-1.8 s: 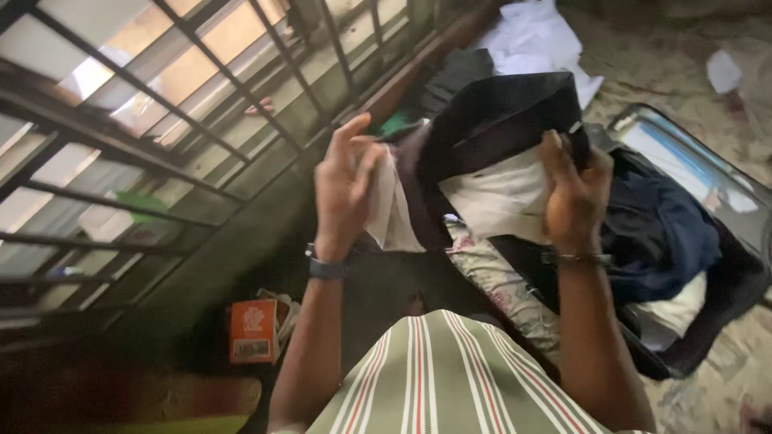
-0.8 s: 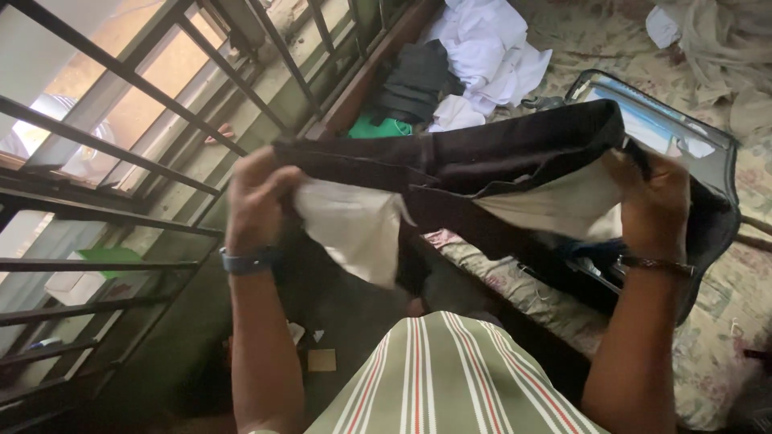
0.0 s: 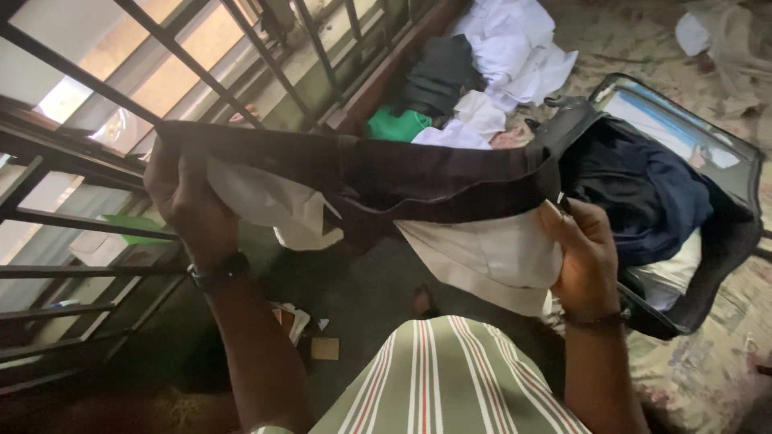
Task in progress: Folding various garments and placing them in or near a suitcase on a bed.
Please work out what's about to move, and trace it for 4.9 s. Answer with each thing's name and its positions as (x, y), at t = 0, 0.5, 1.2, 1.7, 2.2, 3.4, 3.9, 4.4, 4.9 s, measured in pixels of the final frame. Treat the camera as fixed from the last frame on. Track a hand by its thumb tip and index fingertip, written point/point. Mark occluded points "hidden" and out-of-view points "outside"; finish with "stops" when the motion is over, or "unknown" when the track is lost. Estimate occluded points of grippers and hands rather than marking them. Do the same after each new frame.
dark brown trousers with white pockets: (374, 199) (426, 304) (287, 421) (330, 326) (436, 267) (459, 158) (467, 140) (535, 135) (537, 189)
left hand: (194, 147)/(196, 130) (228, 292)/(237, 273) (87, 413)/(65, 368) (212, 288)/(220, 300) (409, 278)/(411, 256) (427, 184)/(428, 175) (438, 144)/(392, 114) (488, 147)/(481, 126) (483, 144)/(482, 142)
right hand: (552, 209)/(539, 219) (631, 346)/(607, 299) outside/(484, 402) (470, 337)/(460, 318) (437, 331)/(431, 277) (548, 161)/(503, 165) (504, 135)/(532, 97) (573, 132)/(589, 106) (587, 163)/(545, 167)

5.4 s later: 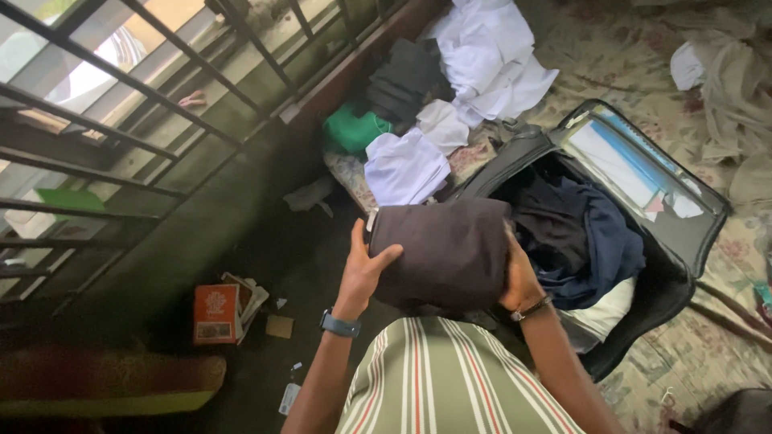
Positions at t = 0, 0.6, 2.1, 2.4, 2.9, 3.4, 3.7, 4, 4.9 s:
dark brown trousers with white pockets: (440, 253) (446, 240) (424, 215) (439, 191) (405, 212) (456, 232) (448, 246) (436, 245) (398, 76)
left hand: (403, 248)/(372, 217) (396, 260)/(390, 239) (370, 194)/(338, 173) (376, 223)/(395, 217) (388, 212)/(390, 202) (448, 238)/(438, 203) (428, 238)/(414, 204) (416, 236)/(417, 228) (377, 61)/(376, 47)
right hand: (514, 229)/(479, 226) (484, 230)/(492, 202) (461, 216)/(445, 210) (465, 211)/(436, 204) (445, 236)/(455, 220) (493, 225)/(466, 214) (496, 226)/(469, 222) (480, 215)/(458, 214) (411, 85)/(412, 80)

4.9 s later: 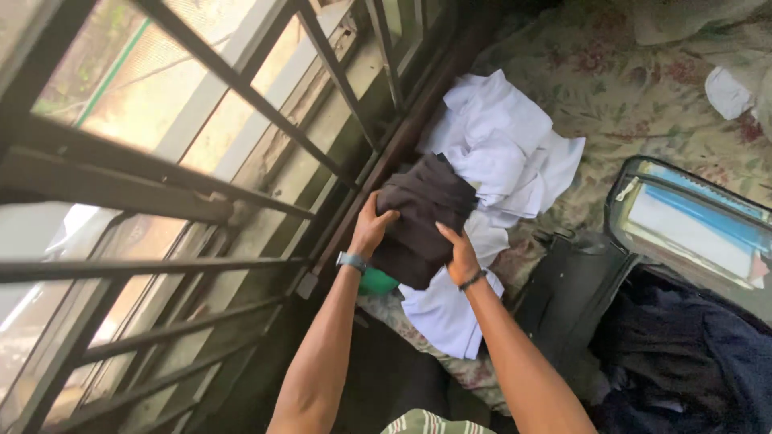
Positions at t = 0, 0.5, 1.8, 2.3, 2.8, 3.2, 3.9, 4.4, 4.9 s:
dark brown trousers with white pockets: (422, 217) (407, 225) stops
navy blue trousers: (688, 362) (688, 362) (632, 380) outside outside outside outside outside outside
left hand: (397, 213)/(388, 191) (414, 235)/(398, 213) outside outside outside outside outside outside outside
right hand: (442, 227)/(438, 212) (442, 231)/(443, 217) (673, 413)/(702, 417) outside outside outside outside outside outside

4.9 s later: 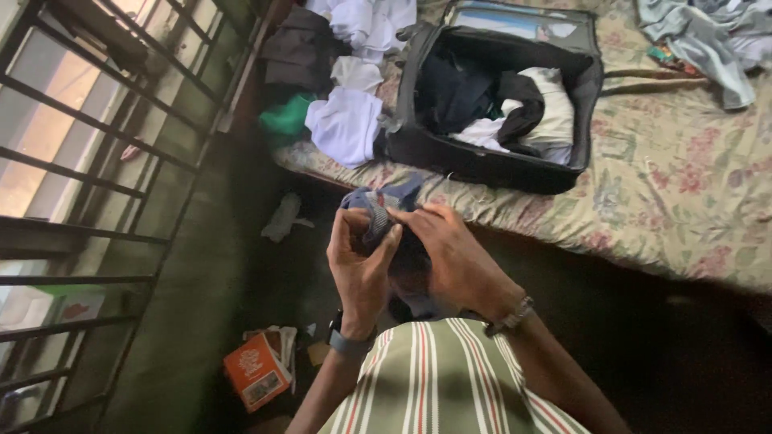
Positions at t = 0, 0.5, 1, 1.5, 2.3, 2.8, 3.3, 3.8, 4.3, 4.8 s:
navy blue trousers: (392, 235) (509, 211) (515, 183) (468, 155) (465, 121) (474, 114) (467, 165) (491, 177) (451, 202) (435, 176)
left hand: (396, 229)/(373, 232) (451, 238)/(449, 212) (445, 180)/(419, 157) (362, 114)/(359, 83) (357, 62)/(361, 61) (442, 144)/(451, 118) (422, 153)/(429, 142) (449, 156)/(457, 149) (410, 201)/(400, 174) (386, 190)/(382, 168)
right hand: (397, 280)/(394, 214) (581, 191)/(574, 157) (624, 183)/(650, 159) (590, 168)/(603, 152) (584, 113)/(585, 107) (509, 137)/(519, 113) (530, 176)/(536, 160) (545, 235)/(535, 226) (488, 213)/(507, 209) (470, 189)/(485, 172)

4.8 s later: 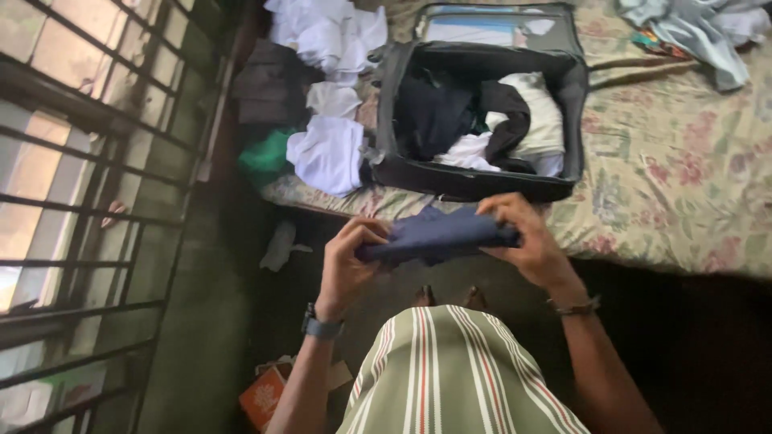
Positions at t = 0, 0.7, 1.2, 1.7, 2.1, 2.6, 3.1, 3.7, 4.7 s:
navy blue trousers: (437, 235) (427, 238) (432, 237) (443, 263) (441, 264) (459, 252) (449, 251) (484, 250) (642, 169)
left hand: (387, 254)/(380, 235) (361, 222)/(378, 203) (395, 246)/(366, 211) (399, 268)/(392, 240) (399, 232)/(397, 211) (414, 272)/(419, 234) (404, 239)/(406, 223) (468, 212)/(456, 182) (654, 144)/(645, 139)
right hand: (475, 244)/(490, 225) (462, 226)/(456, 220) (459, 274)/(474, 214) (485, 270)/(491, 254) (522, 264)/(480, 256) (511, 256)/(502, 250) (503, 248)/(527, 214) (517, 249)/(512, 240) (715, 170)/(739, 160)

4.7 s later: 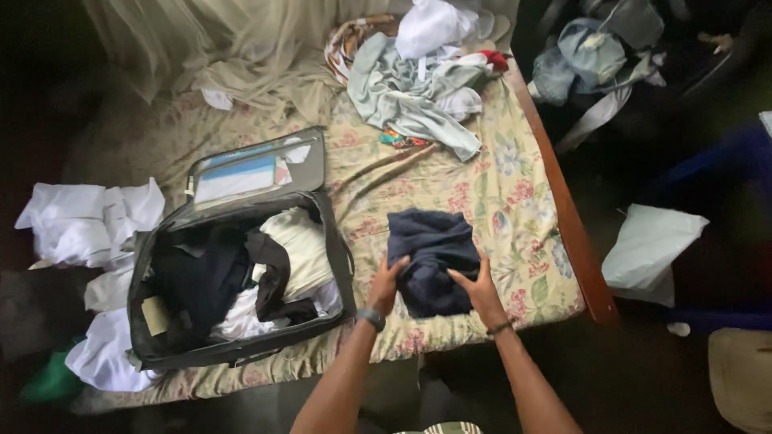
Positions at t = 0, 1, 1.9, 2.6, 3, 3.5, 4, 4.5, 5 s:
dark trousers with grey lining: (199, 280) (199, 280) (230, 287) (223, 321) (237, 321) (243, 290) (256, 334) (254, 404) outside
left hand: (404, 259)/(404, 250) (334, 330)/(345, 331) (255, 337)/(252, 321) (176, 412)/(202, 432) (170, 328)/(195, 318) (211, 354)/(210, 344) (112, 396)/(51, 366) outside outside
right hand: (453, 272)/(476, 248) (374, 317)/(370, 306) (237, 357)/(238, 343) (267, 304)/(262, 298) (264, 361)/(259, 345) (283, 304)/(283, 277) (315, 270)/(313, 272) (348, 325)/(348, 314) outside

